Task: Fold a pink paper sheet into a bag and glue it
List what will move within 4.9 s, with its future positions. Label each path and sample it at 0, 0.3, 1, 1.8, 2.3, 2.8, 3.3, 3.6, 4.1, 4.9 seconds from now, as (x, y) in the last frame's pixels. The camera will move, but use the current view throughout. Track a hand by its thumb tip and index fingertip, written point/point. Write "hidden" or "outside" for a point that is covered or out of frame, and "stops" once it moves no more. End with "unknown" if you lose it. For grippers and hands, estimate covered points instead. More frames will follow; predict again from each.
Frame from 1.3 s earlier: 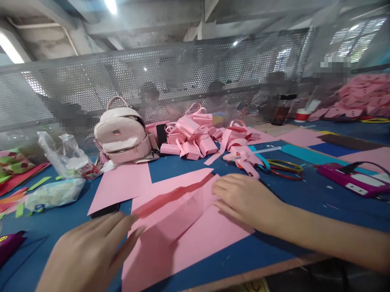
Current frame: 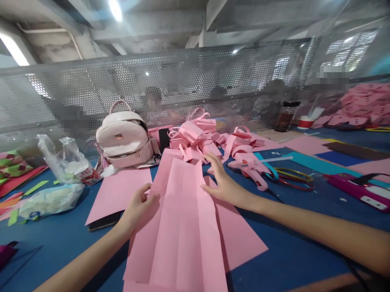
creased pink paper sheet: (182, 225) (176, 221) (182, 217) (183, 208) (184, 205) (187, 207) (186, 207) (186, 208) (183, 212) (191, 218)
right hand: (202, 185)/(201, 158) (199, 184)/(198, 168) (195, 179)/(203, 152) (203, 188)/(205, 190) (202, 187)/(200, 190) (200, 187)/(192, 191) (204, 187)/(193, 191) (207, 187)/(191, 193) (200, 211)/(191, 188) (192, 199)/(186, 191)

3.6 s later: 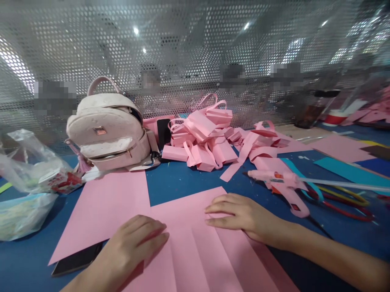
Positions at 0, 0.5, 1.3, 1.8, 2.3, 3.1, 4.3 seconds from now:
creased pink paper sheet: (196, 255) (193, 269) (207, 283) (203, 266) (204, 267) (203, 285) (214, 287)
left hand: (155, 241)/(172, 234) (151, 256)/(163, 239) (199, 255)/(195, 231) (190, 239)/(195, 231) (194, 237)/(185, 255) (187, 239)/(170, 257) (176, 257)/(141, 288)
right hand: (226, 216)/(203, 224) (221, 265)/(202, 218) (210, 251)/(197, 229) (224, 246)/(209, 218) (218, 230)/(213, 226) (194, 236)/(196, 241) (217, 218)/(221, 221)

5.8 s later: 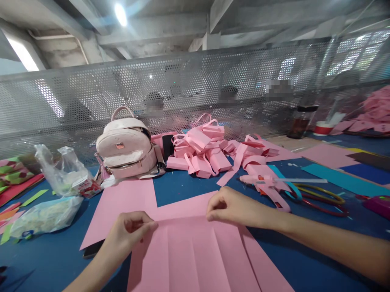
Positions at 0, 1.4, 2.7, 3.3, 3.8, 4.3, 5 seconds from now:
creased pink paper sheet: (192, 253) (189, 261) (195, 236) (189, 221) (179, 211) (181, 214) (184, 213)
left hand: (159, 222)/(152, 235) (161, 213)/(159, 220) (175, 209)/(163, 219) (173, 207)/(170, 212) (160, 193)/(157, 194) (163, 195)/(159, 196) (166, 199)/(164, 196)
right hand: (208, 218)/(212, 225) (229, 288)/(195, 256) (206, 199)/(189, 190) (194, 227)/(183, 214) (203, 188)/(206, 175) (202, 187)/(205, 176) (199, 185)/(194, 181)

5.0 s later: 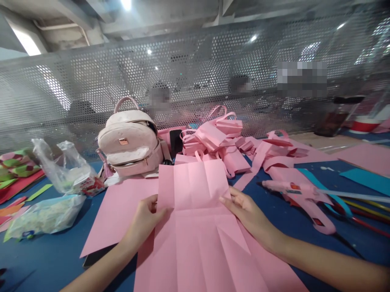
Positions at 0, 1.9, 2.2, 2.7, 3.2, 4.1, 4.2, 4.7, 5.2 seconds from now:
creased pink paper sheet: (198, 227) (202, 233) (208, 250) (205, 263) (197, 257) (204, 256) (203, 258) (205, 258) (211, 257)
left hand: (175, 208)/(172, 202) (181, 208)/(171, 227) (190, 220)/(171, 239) (182, 223)/(167, 245) (183, 222)/(169, 244) (192, 248)/(203, 250) (192, 246)/(203, 250) (189, 242)/(185, 267) (186, 234)/(186, 236)
right hand: (217, 195)/(209, 187) (215, 206)/(206, 195) (201, 212)/(190, 185) (177, 191)/(181, 192) (193, 235)/(183, 233) (187, 237)/(185, 246) (188, 238)/(186, 247) (189, 219)/(187, 228) (183, 219)/(183, 234)

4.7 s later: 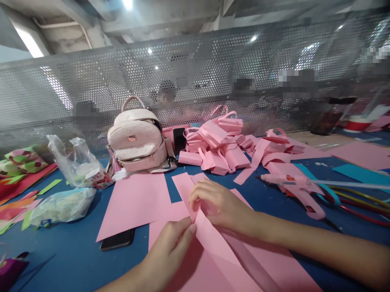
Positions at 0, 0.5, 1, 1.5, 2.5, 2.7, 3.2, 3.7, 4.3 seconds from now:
creased pink paper sheet: (213, 235) (218, 232) (211, 236) (212, 237) (235, 242) (234, 226) (254, 226) (251, 217) (248, 216)
left hand: (199, 222)/(195, 245) (197, 214)/(195, 219) (192, 232)/(193, 221) (204, 243)/(208, 215) (202, 218)/(209, 200) (199, 207)/(201, 184) (209, 197)/(222, 185) (213, 197)/(228, 192) (197, 200)/(203, 175)
right hand: (198, 204)/(197, 211) (193, 203)/(194, 216) (193, 220)/(192, 223) (189, 219)/(194, 220) (206, 195)/(210, 202) (208, 190)/(214, 194) (220, 181)/(224, 185) (222, 179)/(218, 184) (218, 179)/(219, 186)

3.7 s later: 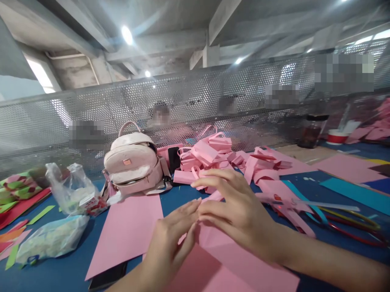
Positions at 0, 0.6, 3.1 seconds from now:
creased pink paper sheet: (229, 247) (226, 246) (201, 223)
left hand: (197, 226)/(211, 219) (185, 228)/(189, 201) (177, 205)/(183, 212)
right hand: (202, 209)/(199, 213) (201, 207)/(202, 214) (203, 202)/(200, 204)

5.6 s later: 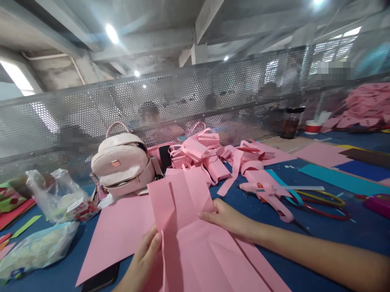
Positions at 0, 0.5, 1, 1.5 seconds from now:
creased pink paper sheet: (192, 231) (190, 235) (190, 246) (191, 253)
left hand: (162, 233)/(164, 234) (167, 234)/(168, 245) (165, 232)/(167, 228) (164, 235)/(166, 228)
right hand: (196, 214)/(210, 214) (199, 217)/(203, 221) (200, 228)/(215, 225) (197, 228)/(201, 228)

